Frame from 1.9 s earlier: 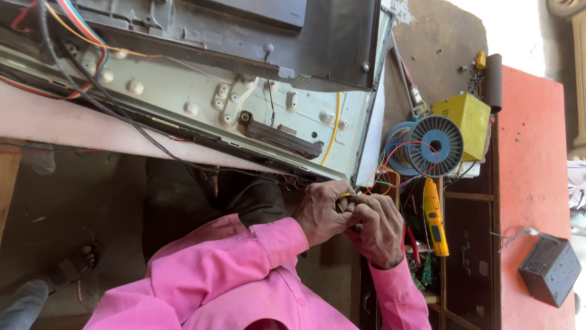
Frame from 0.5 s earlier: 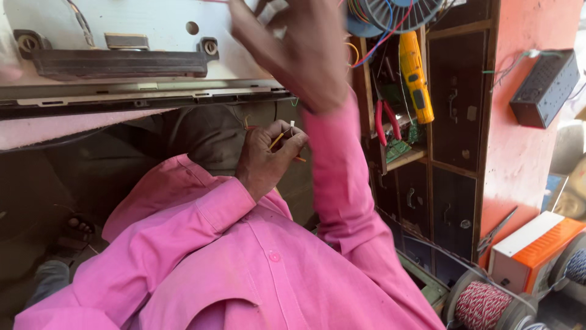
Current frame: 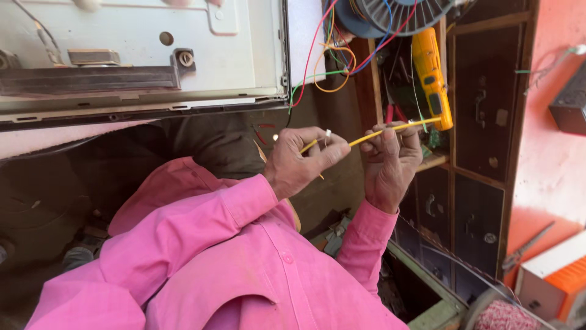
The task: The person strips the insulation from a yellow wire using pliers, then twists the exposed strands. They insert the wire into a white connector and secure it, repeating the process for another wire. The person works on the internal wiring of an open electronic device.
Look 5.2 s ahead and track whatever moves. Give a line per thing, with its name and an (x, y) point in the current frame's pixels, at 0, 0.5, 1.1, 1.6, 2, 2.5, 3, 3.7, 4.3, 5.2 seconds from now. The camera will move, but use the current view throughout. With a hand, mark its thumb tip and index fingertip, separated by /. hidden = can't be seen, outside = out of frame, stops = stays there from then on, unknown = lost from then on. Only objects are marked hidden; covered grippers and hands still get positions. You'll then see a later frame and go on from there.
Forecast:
yellow-sleeved lead with white tip: (316, 141) (330, 111) (354, 92) (371, 92) (371, 84) (364, 77) (380, 75) (375, 72) (363, 73) (347, 66)
long yellow sleeving tube: (389, 129) (385, 90) (413, 71) (421, 77) (417, 68) (416, 65) (450, 55) (451, 39) (400, 22) (400, 22)
red-handled pliers: (392, 108) (392, 108) (410, 146) (390, 122) (391, 108) (393, 103) (400, 98) (413, 82) (410, 55) (410, 55)
short yellow sleeve piece: hidden hidden hidden hidden hidden hidden hidden (395, 77) (389, 78) (380, 99)
left hand: (341, 149)/(340, 150) (351, 114)/(346, 113) (374, 93)/(371, 98) (387, 96)/(383, 99) (387, 89)/(384, 92) (383, 79)/(380, 90) (401, 80)/(398, 87) (394, 80)/(386, 85) (385, 83)/(379, 89) (367, 58)/(370, 80)
right hand: (392, 130)/(393, 126) (373, 115)/(402, 88) (403, 142)/(404, 134) (393, 119)/(385, 114) (391, 103)/(386, 96) (387, 100)/(384, 98) (383, 104)/(400, 93) (413, 83)/(413, 89) (392, 96)/(405, 66) (383, 101)/(402, 98)

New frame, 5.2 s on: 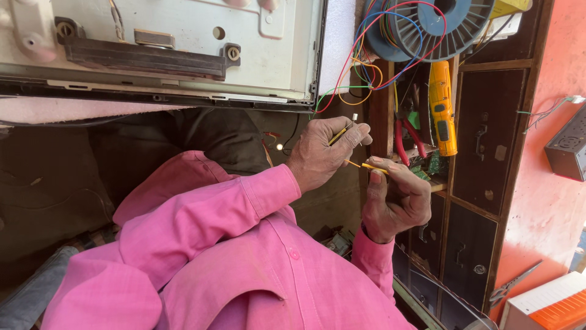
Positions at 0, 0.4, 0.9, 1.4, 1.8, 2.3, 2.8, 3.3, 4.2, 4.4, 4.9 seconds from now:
yellow-sleeved lead with white tip: (344, 130) (346, 129) (344, 130) (342, 131) (348, 141) (350, 144) (353, 141) (356, 142) (343, 132) (336, 120) (340, 128)
short yellow sleeve piece: (374, 168) (373, 168) (360, 166) (364, 161) (371, 157) (376, 153) (366, 152) (356, 152) (344, 145) hidden hidden
left hand: (364, 128)/(366, 145) (366, 126)/(368, 144) (363, 126)/(365, 144) (358, 127)/(367, 137) (369, 146)/(381, 142) (374, 160)/(377, 155) (373, 156)/(376, 151) (370, 160)/(370, 150) (365, 147)/(351, 142) (359, 136)/(361, 136) (361, 148)/(364, 151)
right hand: (376, 170)/(395, 170) (375, 171)/(395, 169) (355, 165)/(375, 164) (365, 163)/(375, 156) (382, 161)/(390, 153) (381, 157)/(386, 149) (380, 154)/(388, 146) (367, 158)/(380, 149) (355, 155)/(366, 147) (373, 147)/(397, 125) (364, 144)/(376, 130)

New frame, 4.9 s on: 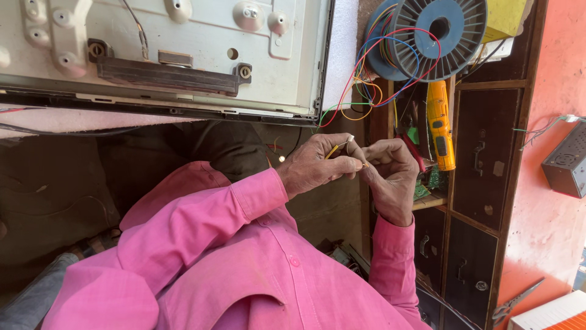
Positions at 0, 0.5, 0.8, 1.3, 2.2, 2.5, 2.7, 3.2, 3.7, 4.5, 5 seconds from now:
yellow-sleeved lead with white tip: (338, 147) (343, 153) (345, 154) (352, 153) (354, 148) (352, 146) (348, 147) (350, 147) (365, 152) (372, 157) (370, 154)
left hand: (358, 166)/(361, 169) (355, 182)/(373, 133) (352, 180)/(374, 132) (357, 162)/(360, 153) (359, 161)/(361, 153) (359, 159)/(359, 156) (355, 161)/(354, 159) (358, 158)/(359, 158) (370, 163)/(369, 159) (378, 165)/(378, 158) (375, 163)/(374, 155)
right hand: (361, 162)/(372, 149) (379, 153)/(375, 141) (360, 166)/(358, 161) (368, 164)/(369, 159) (364, 164)/(370, 160) (362, 164)/(371, 156) (361, 168)/(370, 157) (363, 162)/(369, 158) (370, 167)/(377, 165) (381, 176)/(392, 165) (378, 166)/(379, 165)

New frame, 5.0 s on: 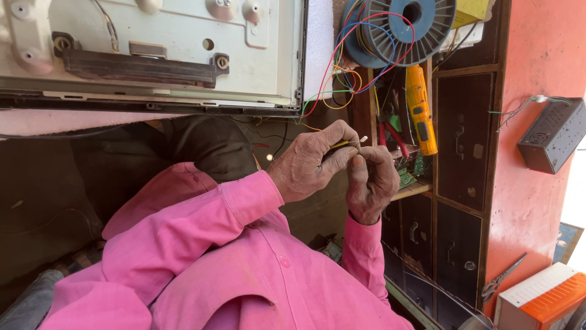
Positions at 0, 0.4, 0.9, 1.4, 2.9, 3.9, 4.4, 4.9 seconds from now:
yellow-sleeved lead with white tip: (349, 143) (347, 144) (332, 136) (332, 137) (327, 135) (303, 129) (276, 129) (261, 137)
short yellow sleeve piece: hidden hidden hidden hidden hidden (334, 144) (319, 143) (305, 144)
thin yellow wire: (311, 127) (308, 126) (292, 122) (290, 122) hidden (312, 161) (302, 160) (286, 161)
left hand: (353, 152)/(352, 144) (350, 152)/(351, 147) (336, 147)/(336, 140) (333, 147)/(335, 139) (329, 144)/(333, 139) (312, 133)/(312, 126) (301, 137)/(299, 126) (287, 155)/(278, 138)
right hand: (357, 155)/(358, 154) (370, 152)/(353, 157) (341, 149)/(349, 139) (349, 150)/(347, 145) (348, 143)/(343, 150) (332, 155)/(336, 146) (315, 148)/(330, 135) (306, 149)/(320, 135)

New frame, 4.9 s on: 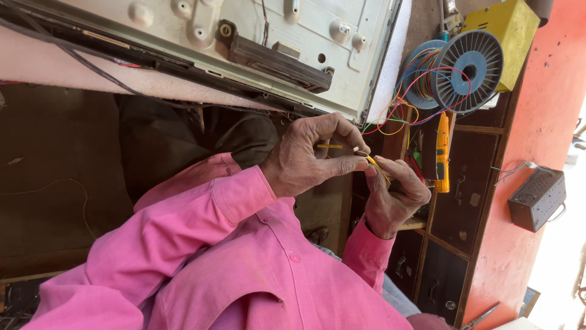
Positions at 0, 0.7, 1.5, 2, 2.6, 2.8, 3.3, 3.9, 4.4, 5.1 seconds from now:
yellow-sleeved lead with white tip: (343, 148) (327, 143) (291, 147) (293, 129) (311, 115) (309, 111) (262, 143) (173, 151) (166, 170) (166, 155)
short yellow sleeve piece: (372, 161) (352, 153) (298, 161) (298, 146) (316, 127) (311, 120) (259, 149) (165, 157) (163, 174) (162, 159)
thin yellow wire: (350, 172) (333, 169) (279, 181) (279, 170) (297, 155) (286, 162) (255, 182) (169, 186) (178, 157) (190, 153)
left hand: (364, 166)/(359, 151) (335, 151)/(342, 138) (287, 156)/(298, 139) (282, 139)/(293, 126) (302, 124)/(308, 109) (311, 133)/(313, 115) (257, 163)/(227, 108) (151, 171)/(160, 166) (161, 174)/(163, 172) (158, 156)/(162, 157)
right hand: (365, 166)/(378, 157) (352, 161)/(365, 153) (294, 177)/(300, 153) (294, 155)/(304, 142) (314, 138)/(314, 130) (308, 133)/(308, 123) (271, 159)/(273, 111) (138, 224)/(159, 143) outside outside

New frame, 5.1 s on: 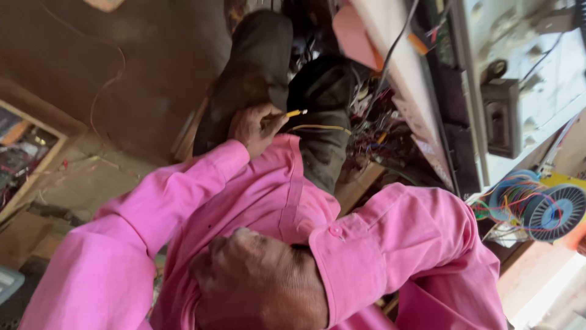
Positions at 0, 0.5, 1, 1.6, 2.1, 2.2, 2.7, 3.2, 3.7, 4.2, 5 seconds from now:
yellow-sleeved lead with white tip: (299, 113) (306, 104) (372, 120) (403, 152) (410, 152) (409, 150) (407, 147) stops
short yellow sleeve piece: (293, 114) (299, 106) (360, 122) (392, 150) (400, 153) (398, 151) stops
thin yellow wire: (320, 126) (327, 129) (349, 138) hidden hidden hidden hidden hidden hidden hidden hidden
small yellow lighter: hidden hidden (405, 168) (385, 143) (391, 147) stops
left hand: (296, 110)/(291, 111) (300, 107)/(295, 108) (347, 126)/(346, 124) (374, 154)/(371, 148) (385, 159)/(382, 156) (385, 158)/(382, 156) (382, 156)/(378, 153) stops
right hand: (207, 317)/(216, 279) outside/(239, 320) (431, 164)/(404, 146) (405, 138)/(378, 135) (414, 142)/(379, 134) (411, 141)/(379, 132) (410, 140)/(376, 143) (413, 140)/(379, 141) (401, 137)/(377, 138) (403, 140)/(375, 139) (411, 138)/(379, 142)

